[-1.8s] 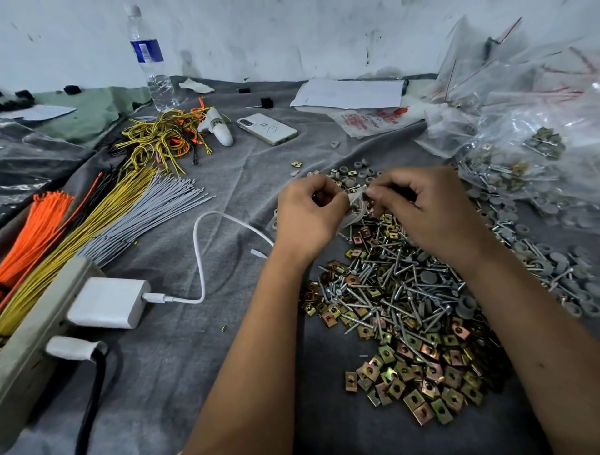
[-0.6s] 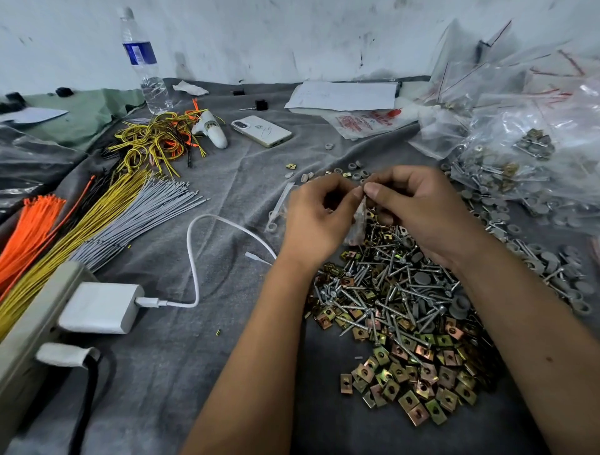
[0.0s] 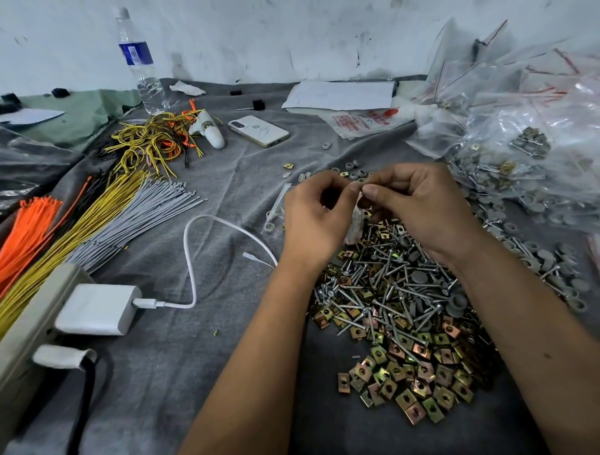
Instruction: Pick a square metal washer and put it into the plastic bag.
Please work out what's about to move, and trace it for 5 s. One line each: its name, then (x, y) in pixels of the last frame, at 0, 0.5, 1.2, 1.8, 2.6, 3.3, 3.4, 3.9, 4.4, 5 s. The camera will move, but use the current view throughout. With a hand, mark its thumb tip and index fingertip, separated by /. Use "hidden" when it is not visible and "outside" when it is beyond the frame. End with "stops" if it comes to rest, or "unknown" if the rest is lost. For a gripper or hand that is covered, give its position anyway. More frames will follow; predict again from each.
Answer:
clear zip bag of hardware: (355, 223) (339, 197) (325, 195) (338, 212) (288, 179) (277, 200) (282, 201) (352, 220) (350, 215) (260, 157)
left hand: (353, 184)/(351, 199) (329, 202)/(326, 210) (319, 196)/(320, 205) (329, 195)/(330, 203) (276, 169)/(271, 177) (263, 185)/(287, 173) (269, 188)/(294, 178) (349, 201)/(349, 207) (341, 199)/(344, 203) (249, 166)/(256, 178)
right hand: (363, 192)/(362, 186) (355, 226)/(357, 214) (360, 214)/(351, 200) (354, 215)/(347, 195) (339, 242)/(346, 226) (349, 212)/(347, 204) (353, 203)/(347, 193) (363, 187)/(361, 178) (360, 209)/(356, 191) (347, 215)/(325, 189)

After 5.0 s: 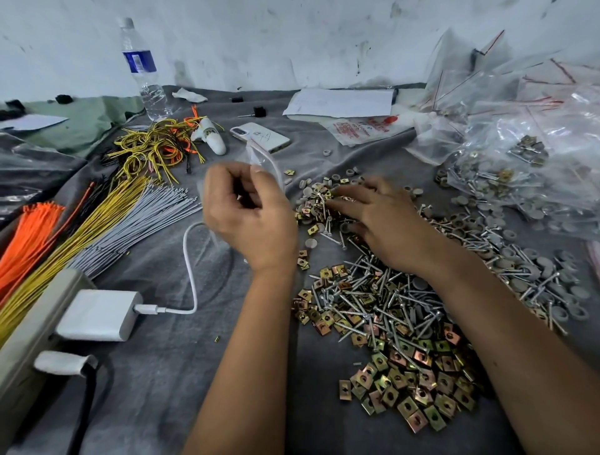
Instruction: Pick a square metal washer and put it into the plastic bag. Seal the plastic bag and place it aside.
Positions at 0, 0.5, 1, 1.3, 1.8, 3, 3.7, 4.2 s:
clear zip bag of hardware: (262, 164) (250, 177) (250, 176) (315, 191) (343, 225) (383, 236) (376, 218) (395, 221)
left hand: (252, 174)/(259, 185) (240, 187)/(248, 196) (240, 188)/(247, 197) (302, 192)/(308, 198) (326, 199)/(330, 209) (364, 192)/(372, 202) (338, 182)/(332, 207) (369, 224)/(356, 209)
right hand: (348, 221)/(326, 196) (330, 234)/(337, 227) (313, 228)/(310, 224) (334, 202)/(331, 190) (354, 216)/(343, 200) (400, 175)/(400, 159) (379, 204)/(381, 207) (410, 172)/(398, 184)

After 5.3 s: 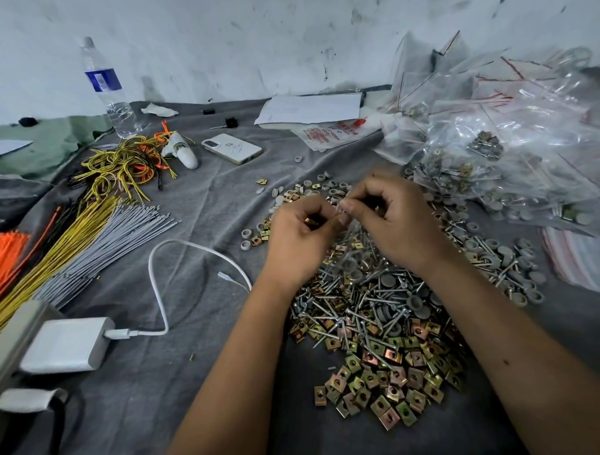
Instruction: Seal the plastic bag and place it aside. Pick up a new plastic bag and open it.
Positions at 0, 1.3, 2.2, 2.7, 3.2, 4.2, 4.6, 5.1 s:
clear zip bag of hardware: (352, 249) (361, 225) (416, 144) (518, 148) outside outside hidden hidden
clear zip bag with red stripe: hidden hidden hidden hidden outside outside (531, 145) (340, 174)
left hand: (345, 218)/(338, 230) (327, 207)/(324, 214) (363, 117)/(370, 133) (529, 191)/(531, 161) outside/(590, 190) outside (454, 120)/(478, 143) (325, 182)/(312, 188)
right hand: (342, 203)/(343, 206) (369, 184)/(367, 183) (449, 100)/(444, 105) (564, 238)/outside (586, 258)/outside outside outside/(591, 134) (388, 168)/(378, 171)

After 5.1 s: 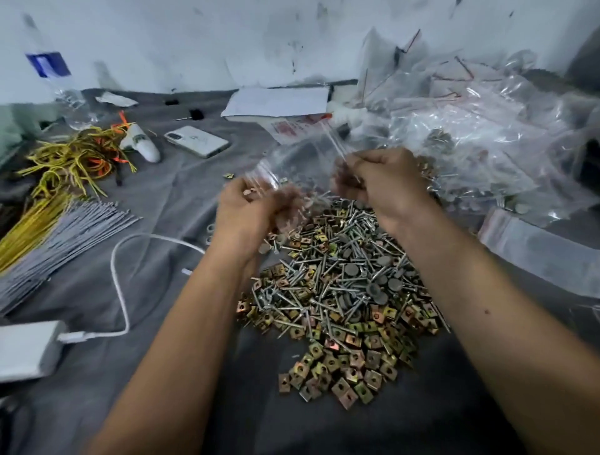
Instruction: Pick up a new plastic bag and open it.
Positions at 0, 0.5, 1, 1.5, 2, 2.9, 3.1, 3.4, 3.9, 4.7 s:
clear zip bag with red stripe: (302, 169) (300, 188) (289, 191) (276, 187) (284, 180) (288, 184) (305, 195) (299, 174) (314, 181) (247, 204)
left hand: (286, 177)/(275, 183) (292, 172)/(282, 184) (291, 201)/(301, 208) (300, 194)/(296, 214) (294, 195)/(307, 202) (303, 201)/(305, 210) (279, 188)/(282, 197) (306, 194)/(298, 201) (284, 204)/(279, 206) (246, 185)/(246, 182)
right hand: (348, 163)/(339, 166) (305, 203)/(313, 200) (301, 215)/(327, 214) (293, 218)/(300, 212) (311, 195)/(312, 214) (310, 190)/(317, 208) (326, 189)/(331, 199) (311, 195)/(329, 190) (343, 188)/(349, 186) (380, 197)/(407, 199)

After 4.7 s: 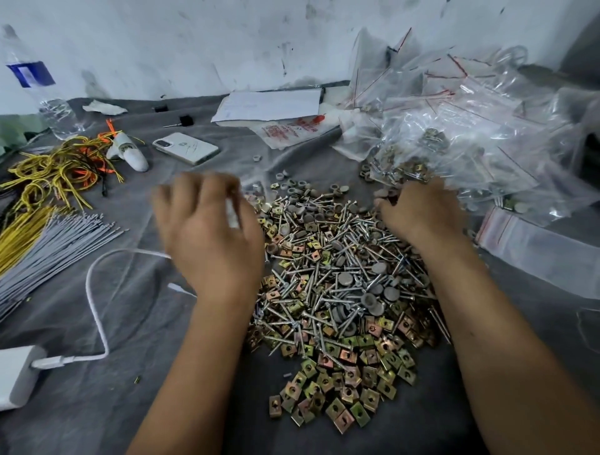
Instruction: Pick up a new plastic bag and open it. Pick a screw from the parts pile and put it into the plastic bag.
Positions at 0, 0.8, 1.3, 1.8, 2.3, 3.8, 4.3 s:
clear zip bag with red stripe: (233, 213) (285, 229) (291, 230) (292, 219) (283, 231) (293, 222) (293, 224)
left hand: (231, 193)/(231, 190) (276, 224)/(277, 233) (278, 224)/(281, 226) (278, 218)/(277, 221) (275, 214)/(273, 216) stops
right hand: (375, 201)/(403, 201) (336, 198)/(333, 189) (292, 221)/(290, 216) (308, 201)/(298, 189) (294, 227)/(296, 218) (338, 215)/(347, 214) (323, 227)/(333, 223)

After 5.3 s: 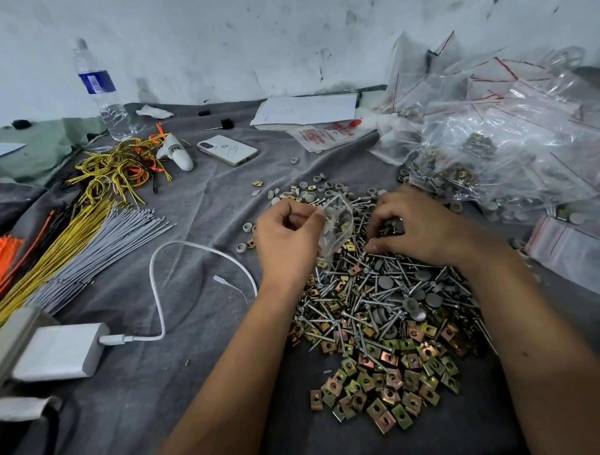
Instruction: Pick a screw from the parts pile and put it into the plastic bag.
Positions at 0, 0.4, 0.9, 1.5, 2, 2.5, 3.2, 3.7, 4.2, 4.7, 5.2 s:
silver screw: hidden hidden hidden hidden (381, 199) (340, 218) hidden hidden hidden hidden hidden
right hand: (361, 249)/(368, 240) (348, 230)/(342, 212) (370, 236)/(385, 227) (370, 240)/(390, 232) (375, 189)/(380, 199) (343, 219)/(343, 207) (382, 237)/(386, 231) (363, 202)/(370, 202) (364, 234)/(372, 232) (350, 217)/(348, 203) (361, 243)/(370, 242)

